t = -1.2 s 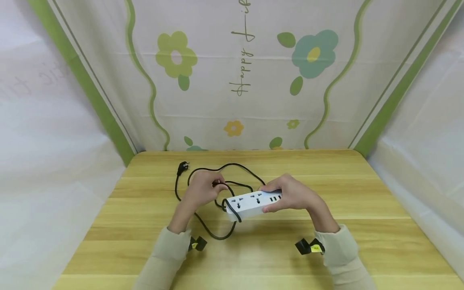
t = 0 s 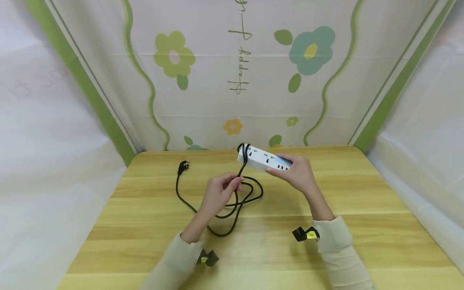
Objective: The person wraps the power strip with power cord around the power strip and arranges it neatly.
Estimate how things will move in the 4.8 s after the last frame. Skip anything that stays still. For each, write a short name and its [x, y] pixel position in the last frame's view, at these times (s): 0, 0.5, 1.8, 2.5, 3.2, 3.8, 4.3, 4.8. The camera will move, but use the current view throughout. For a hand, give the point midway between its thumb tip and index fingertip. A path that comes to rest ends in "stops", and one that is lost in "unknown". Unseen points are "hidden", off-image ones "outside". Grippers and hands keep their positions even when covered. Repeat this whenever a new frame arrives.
white power strip with black cord: [265, 160] [263, 156] [249, 181] [242, 194] [252, 169] [259, 160] stops
left hand: [243, 182] [239, 187] [221, 178] [221, 178] [227, 177] [239, 185] [242, 185] [234, 182]
right hand: [270, 164] [269, 157] [255, 180] [246, 193] [258, 171] [265, 163] stops

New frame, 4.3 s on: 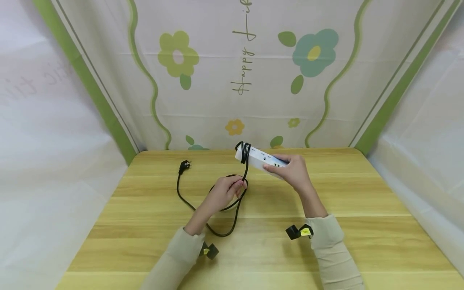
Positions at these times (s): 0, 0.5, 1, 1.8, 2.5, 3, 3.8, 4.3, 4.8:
white power strip with black cord: [262, 160] [261, 161] [256, 168] [251, 193] [245, 188] [261, 164] [269, 158] [265, 158] [260, 161]
left hand: [244, 186] [235, 182] [232, 181] [229, 180] [229, 179] [238, 180] [247, 182] [243, 183] [242, 183]
right hand: [268, 161] [266, 162] [262, 170] [256, 193] [249, 189] [266, 168] [275, 160] [272, 159] [266, 162]

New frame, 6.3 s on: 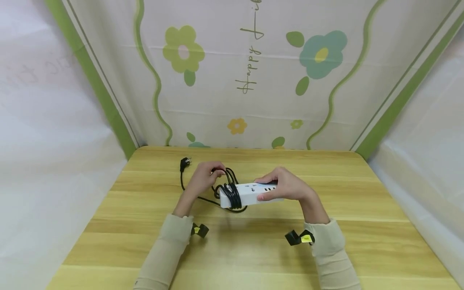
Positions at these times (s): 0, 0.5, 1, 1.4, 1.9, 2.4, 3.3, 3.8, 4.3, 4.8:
white power strip with black cord: [249, 194] [244, 199] [247, 191] [259, 168] [268, 159] [275, 156] [259, 166] [251, 184] [250, 200] [248, 195]
left hand: [226, 173] [227, 175] [235, 179] [240, 177] [250, 183] [250, 186] [237, 179] unknown
right hand: [254, 194] [250, 198] [251, 192] [264, 172] [273, 163] [281, 158] [265, 168] [257, 183] [256, 199] [253, 196]

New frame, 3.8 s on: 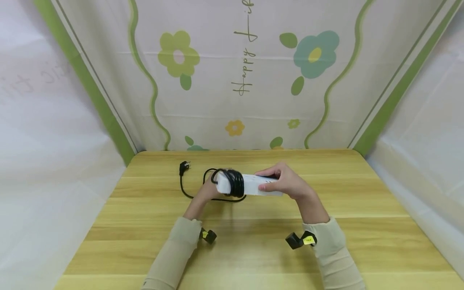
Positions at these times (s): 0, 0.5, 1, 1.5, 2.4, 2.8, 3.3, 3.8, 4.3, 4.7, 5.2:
white power strip with black cord: [249, 184] [249, 201] [247, 196] [250, 180] [268, 160] [265, 162] [262, 162] [263, 162] [261, 163] [262, 163] [267, 161]
right hand: [256, 184] [255, 199] [252, 196] [256, 181] [273, 162] [271, 164] [270, 163] [271, 162] [270, 164] [270, 164] [274, 164]

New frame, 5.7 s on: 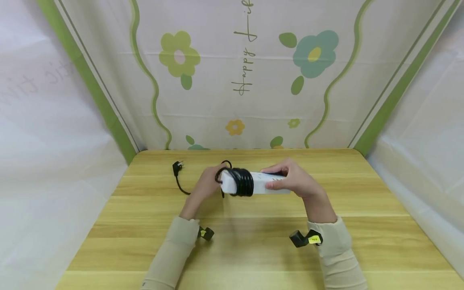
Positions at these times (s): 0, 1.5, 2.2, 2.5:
white power strip with black cord: [255, 183] [250, 175] [255, 164] [262, 160]
left hand: [227, 175] [231, 175] [241, 192] [242, 194]
right hand: [261, 183] [254, 177] [261, 166] [268, 162]

